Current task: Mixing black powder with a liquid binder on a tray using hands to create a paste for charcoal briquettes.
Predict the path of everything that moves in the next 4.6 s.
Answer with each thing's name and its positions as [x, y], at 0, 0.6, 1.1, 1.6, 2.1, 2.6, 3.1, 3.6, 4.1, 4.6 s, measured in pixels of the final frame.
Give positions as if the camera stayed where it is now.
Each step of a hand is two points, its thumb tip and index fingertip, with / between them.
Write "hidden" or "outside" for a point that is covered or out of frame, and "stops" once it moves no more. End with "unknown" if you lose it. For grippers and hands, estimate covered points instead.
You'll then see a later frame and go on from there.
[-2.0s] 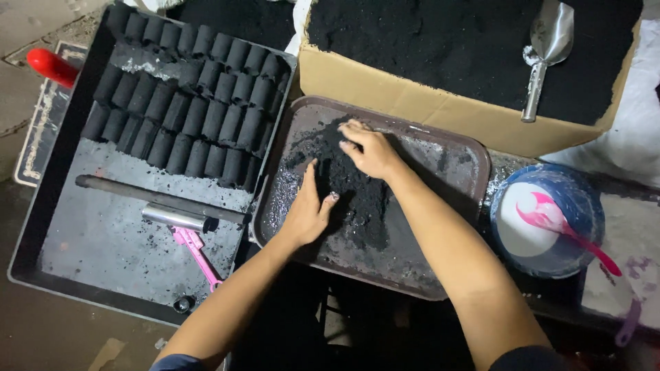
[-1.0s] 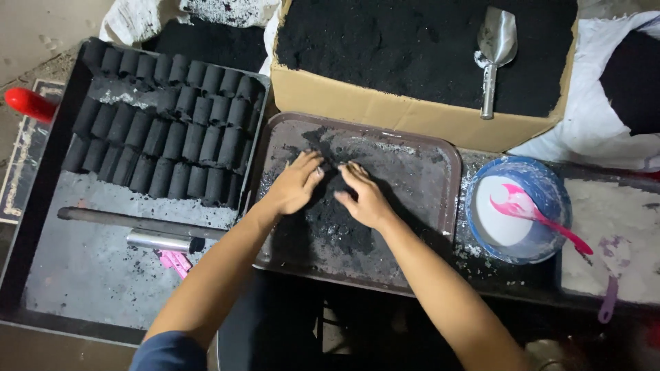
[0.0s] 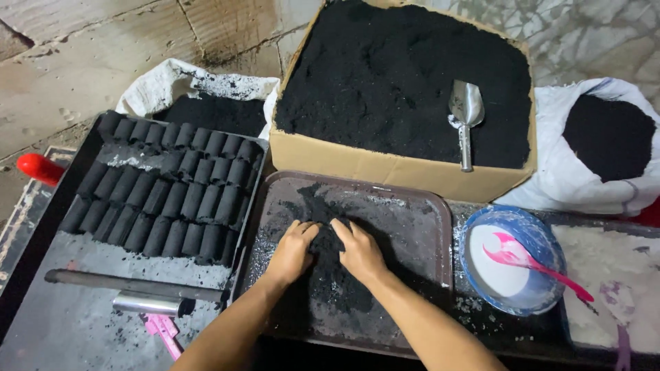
left hand: [308, 254]/[324, 229] [318, 240]/[319, 228] [305, 239]/[317, 236] [311, 232]/[315, 232] [310, 240]/[326, 229] [319, 251]/[319, 211] [327, 295]/[321, 222] [299, 258]/[322, 224] [302, 243]/[314, 216] [313, 247]/[319, 227]
right hand: [346, 252]/[334, 222] [345, 246]/[345, 235] [357, 252]/[353, 250] [358, 241]/[355, 236] [360, 244]/[345, 230] [340, 262]/[342, 227] [333, 293]/[335, 237] [352, 254]/[332, 220] [345, 240]/[348, 223] [351, 244]/[339, 230]

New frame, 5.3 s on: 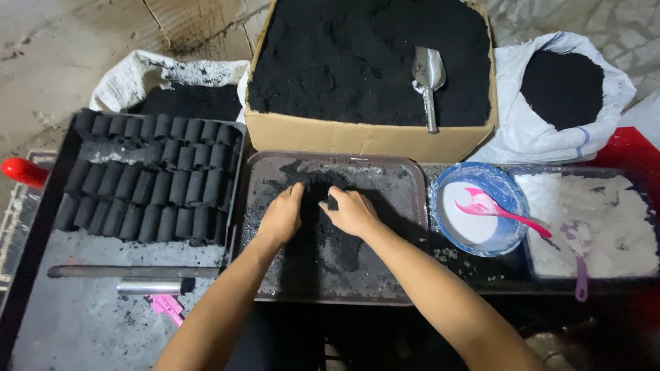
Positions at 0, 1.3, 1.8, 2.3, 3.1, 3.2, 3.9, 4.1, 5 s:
black charcoal paste mound: [318, 218] [320, 216] [315, 215] [319, 219] [325, 217] [326, 217] [322, 210] [317, 203] [314, 200]
left hand: [292, 210]/[299, 190] [313, 235]/[315, 199] [288, 217]/[294, 195] [305, 215]/[300, 194] [308, 211]/[305, 208] [310, 217]/[305, 207] [313, 220]/[292, 196] [314, 217]/[284, 198] [289, 238]/[306, 206]
right hand: [326, 205]/[333, 206] [325, 228]/[322, 198] [338, 204]/[339, 186] [329, 212]/[333, 194] [344, 212]/[332, 197] [345, 204]/[329, 194] [346, 224]/[363, 207] [329, 219]/[349, 194] [329, 233]/[317, 206]

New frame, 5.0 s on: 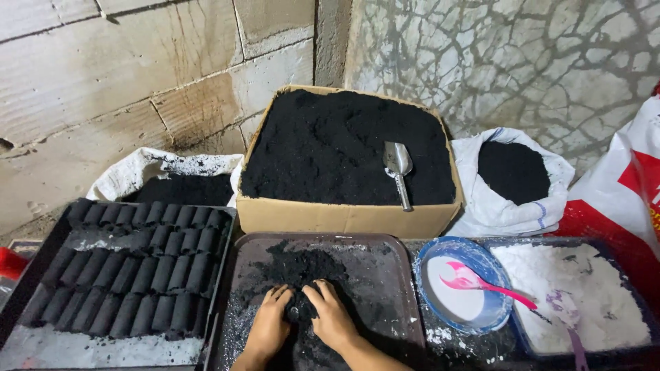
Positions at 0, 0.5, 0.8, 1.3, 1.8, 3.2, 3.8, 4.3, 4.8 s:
black charcoal paste mound: [301, 283] [308, 288] [311, 295] [308, 301] [307, 304] [298, 291] [270, 285] [287, 280] [292, 290]
left hand: [275, 326]/[293, 290] [284, 307]/[297, 277] [290, 295]/[290, 289] [291, 295]/[294, 285] [285, 309]/[295, 274] [311, 296]/[308, 273] [316, 267]/[308, 244] [318, 272]/[311, 249] [291, 308]/[269, 285]
right hand: [317, 319]/[304, 290] [320, 290]/[321, 282] [318, 285]/[326, 291] [313, 292]/[321, 300] [320, 303]/[320, 293] [278, 353]/[280, 318] [212, 355]/[207, 323] [271, 299]/[269, 271] [308, 309]/[304, 282]

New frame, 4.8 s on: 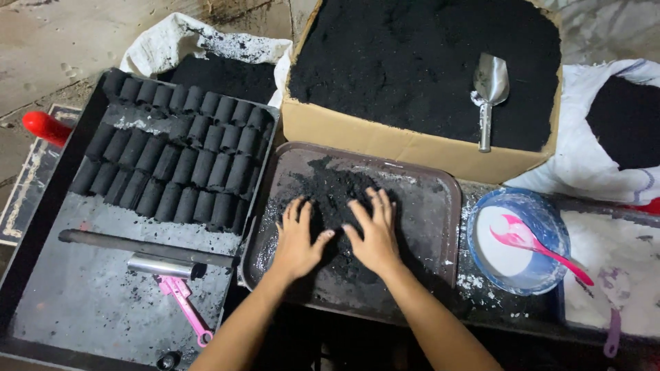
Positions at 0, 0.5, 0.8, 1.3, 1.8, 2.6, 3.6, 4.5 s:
black charcoal paste mound: [335, 211] [347, 224] [356, 230] [353, 240] [356, 236] [358, 235] [361, 227] [356, 221]
left hand: [333, 231]/[313, 202] [359, 218]/[340, 185] [357, 279]/[350, 208] [333, 236]/[348, 209] [332, 216]/[347, 189] [339, 222]/[345, 209] [358, 314]/[349, 236] [354, 229]/[314, 203]
right hand: [348, 231]/[348, 205] [349, 205]/[347, 185] [365, 274]/[357, 213] [375, 240]/[357, 206] [371, 218]/[367, 198] [373, 235]/[373, 218] [370, 301]/[375, 252] [378, 218]/[394, 196]

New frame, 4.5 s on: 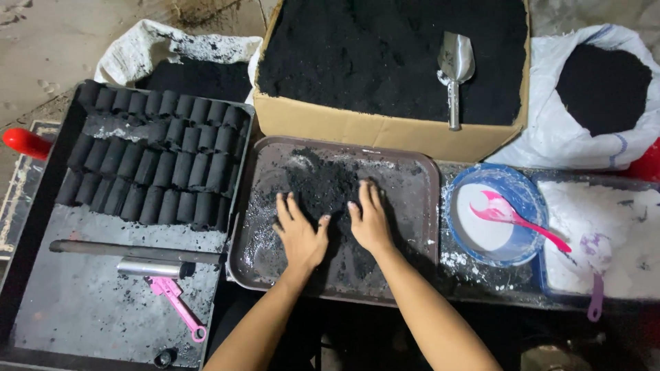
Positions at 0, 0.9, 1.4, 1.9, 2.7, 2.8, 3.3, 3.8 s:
black charcoal paste mound: [332, 208] [298, 207] [300, 203] [307, 200] [327, 213] stops
left hand: [329, 216]/[288, 195] [368, 176]/[336, 139] [368, 178]/[337, 139] [352, 182]/[322, 147] [327, 245]/[320, 187] [329, 240]/[323, 196] [303, 207]/[316, 183] [323, 233]/[319, 185]
right hand: [354, 204]/[367, 182] [241, 279]/[236, 262] [255, 235]/[272, 208] [271, 214]/[291, 188] [334, 240]/[331, 196] [338, 236]/[332, 202] [350, 207]/[341, 183] [348, 224]/[342, 194]

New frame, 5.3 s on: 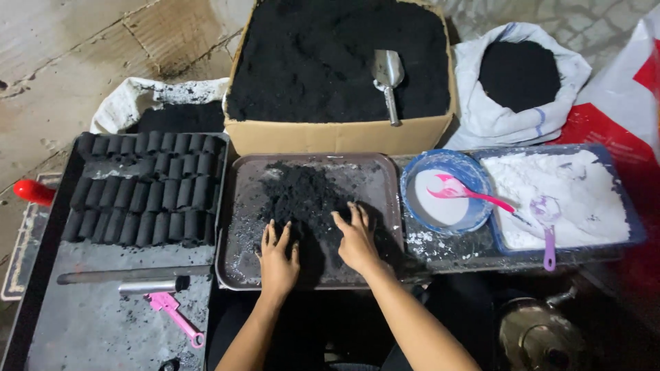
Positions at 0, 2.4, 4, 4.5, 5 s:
steel kettle: [542, 338] [542, 338] [618, 320] [461, 260] [394, 228]
left hand: [297, 247]/[290, 225] [297, 254]/[291, 233] [305, 255]/[301, 235] [305, 260]/[296, 236] [301, 257]/[292, 234]
right hand: [344, 236]/[337, 217] outside/[641, 368] outside [492, 210]/[500, 242] [368, 175]/[399, 198]

